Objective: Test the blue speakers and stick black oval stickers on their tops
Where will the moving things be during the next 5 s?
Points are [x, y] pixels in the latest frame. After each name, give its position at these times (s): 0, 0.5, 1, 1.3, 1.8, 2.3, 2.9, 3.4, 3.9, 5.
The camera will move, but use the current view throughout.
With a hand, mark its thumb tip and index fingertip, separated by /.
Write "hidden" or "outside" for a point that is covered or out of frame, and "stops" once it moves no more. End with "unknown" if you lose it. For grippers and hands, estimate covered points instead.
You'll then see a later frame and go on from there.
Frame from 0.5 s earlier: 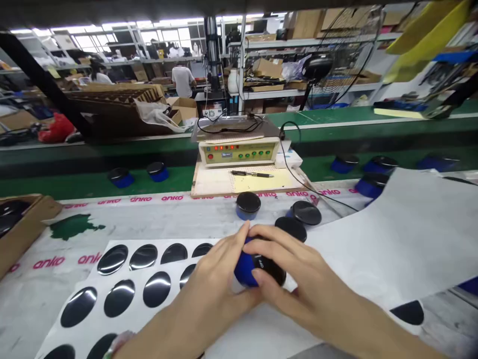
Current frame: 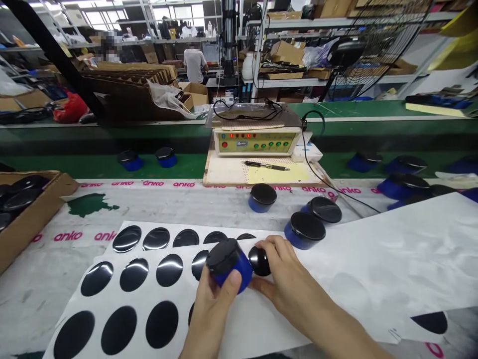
blue speaker with black top: [229, 265] [225, 259] [231, 262] [265, 287] [266, 281] [265, 281] [264, 278] [206, 196] [164, 156] [164, 156]
blue speaker with black top: [262, 197] [262, 197] [262, 197] [262, 197] [262, 197] [262, 197] [262, 197] [262, 197] [266, 196] [258, 301]
black oval sticker: [259, 260] [260, 263] [272, 271] [302, 283] [268, 281] [267, 281] [267, 280] [204, 193] [170, 151] [170, 151]
white sticker backing sheet: [351, 279] [347, 273] [345, 277] [345, 277] [345, 277] [345, 277] [345, 277] [345, 277] [351, 267] [333, 285]
left hand: [233, 267]/[227, 249] [227, 253]/[228, 242] [246, 267]/[229, 247] [266, 302]/[255, 256] [267, 294]/[256, 254] [268, 291]/[256, 253] [267, 290]/[254, 252] [220, 207]/[204, 175] [264, 186]/[265, 169] [256, 322]/[240, 263]
right hand: [256, 275]/[255, 253] [255, 275]/[258, 255] [298, 269]/[293, 278] [315, 277]/[325, 282] [280, 262]/[286, 279] [276, 262]/[283, 278] [273, 264]/[281, 263] [288, 254]/[276, 257] [255, 288]/[254, 263] [250, 300]/[237, 277]

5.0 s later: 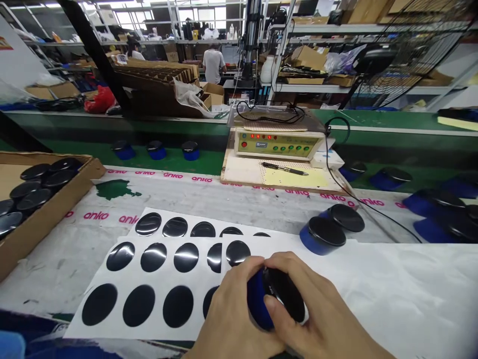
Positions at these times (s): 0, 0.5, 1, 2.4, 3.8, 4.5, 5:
blue speaker with black top: [275, 297] [258, 337] [257, 323] [262, 270] [267, 269] [221, 141] [257, 129]
blue speaker with black top: [323, 235] [323, 235] [323, 235] [323, 235] [323, 235] [323, 235] [318, 224]
black oval sticker: [238, 253] [236, 254] [240, 221] [261, 264] [271, 266] [263, 174] [258, 123]
white sticker backing sheet: [358, 294] [358, 294] [358, 294] [358, 294] [358, 294] [368, 295] [357, 303]
left hand: [272, 317]/[259, 259] outside/[263, 298] outside/[255, 284] [271, 293]/[254, 246] [261, 281]/[274, 248] [226, 141]/[219, 130] [353, 242]/[366, 212]
right hand: [271, 294]/[259, 271] [242, 264]/[232, 262] [254, 225]/[246, 226] [275, 252]/[280, 268] [278, 252]/[270, 261] [394, 305]/[393, 268] [334, 316]/[346, 284]

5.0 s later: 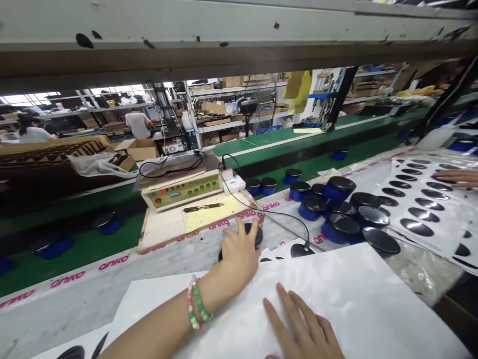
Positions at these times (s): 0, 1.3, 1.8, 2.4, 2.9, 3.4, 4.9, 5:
blue speaker with black top: [229, 255] [193, 237] stops
blue speaker with black top: [254, 234] [213, 218] stops
blue speaker with black top: [253, 185] [259, 222] [243, 231] [262, 236] [257, 239] [222, 235] hidden hidden
blue speaker with black top: [268, 185] [268, 185] [268, 185] [268, 185] [268, 185] [268, 185] [240, 236] [241, 241]
white sticker backing sheet: [284, 314] [281, 288] stops
black charging cable: [261, 210] [281, 223] [265, 217] [235, 213] [236, 213] [250, 220] [254, 219] [254, 222]
left hand: [261, 255]/[260, 223] [283, 222]/[266, 194] [265, 249]/[240, 204] [265, 250]/[277, 256] [253, 246]/[269, 256] [221, 247]/[231, 227] [261, 271]/[242, 212] [258, 268]/[240, 213]
right hand: [267, 351]/[265, 304] [317, 246]/[303, 236] [283, 243]/[272, 239] [278, 247]/[263, 241] [277, 250]/[264, 255] [267, 254]/[257, 247] [270, 250]/[272, 271] [270, 249]/[274, 272]

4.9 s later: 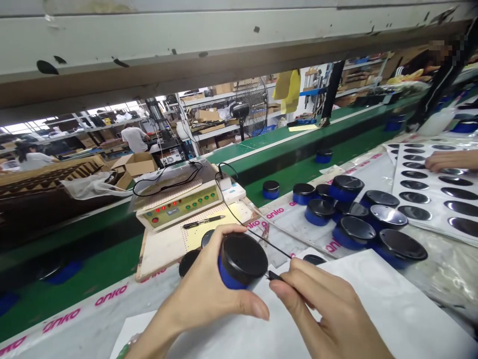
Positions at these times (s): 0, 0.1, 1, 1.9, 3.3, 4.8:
blue speaker with black top: [243, 261] [245, 266] [257, 259] [237, 244] stops
blue speaker with black top: [270, 189] [270, 189] [270, 189] [263, 194] [212, 275] [250, 270]
black charging cable: [258, 235] [257, 238] [225, 223] [280, 233] [255, 248] [222, 222]
left hand: [270, 316]/[243, 233] [267, 309]/[241, 234] [260, 289]/[273, 278] [265, 194]/[260, 186] [177, 234]/[225, 236] [249, 289]/[275, 299]
right hand: [278, 281]/[283, 308] [279, 279]/[286, 307] [276, 279]/[276, 291] [333, 267]/[325, 248] [297, 261]/[285, 257] [274, 280]/[272, 297]

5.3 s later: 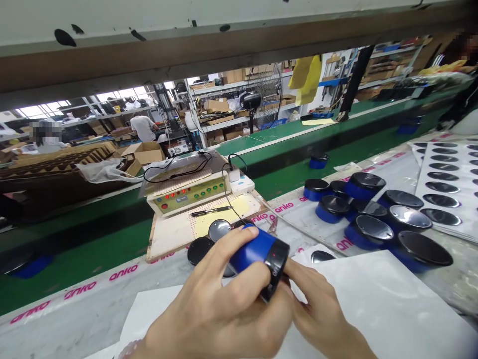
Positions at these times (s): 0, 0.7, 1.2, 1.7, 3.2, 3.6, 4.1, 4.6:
blue speaker with black top: [259, 256] [263, 286] [233, 260] [104, 251] [149, 238] [174, 258] [179, 259] [178, 258]
black charging cable: [235, 211] [229, 216] [228, 202] [221, 194] stops
left hand: [259, 278]/[274, 303] [291, 342]/[271, 238] [231, 229]/[236, 227] [82, 226]/[141, 227] [161, 240]/[144, 225] [176, 275]/[183, 241] [177, 283]/[188, 248] [177, 284]/[187, 250]
right hand: [283, 275]/[276, 285] [284, 287]/[286, 309] [273, 274]/[267, 288] unknown

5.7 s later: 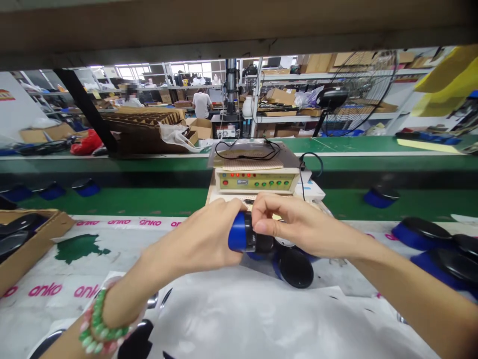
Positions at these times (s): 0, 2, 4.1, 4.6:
blue speaker with black top: [261, 250] [261, 250] [184, 243] [185, 249]
blue speaker with black top: [285, 234] [285, 234] [309, 247] [315, 258]
blue speaker with black top: [294, 267] [292, 272] [245, 247] [266, 256]
left hand: [237, 245]/[242, 227] [194, 217]/[194, 200] [197, 247]/[182, 218] [272, 277]/[269, 225]
right hand: [252, 221]/[259, 228] [298, 291]/[288, 252] [299, 251]/[298, 223] [291, 254]/[278, 226]

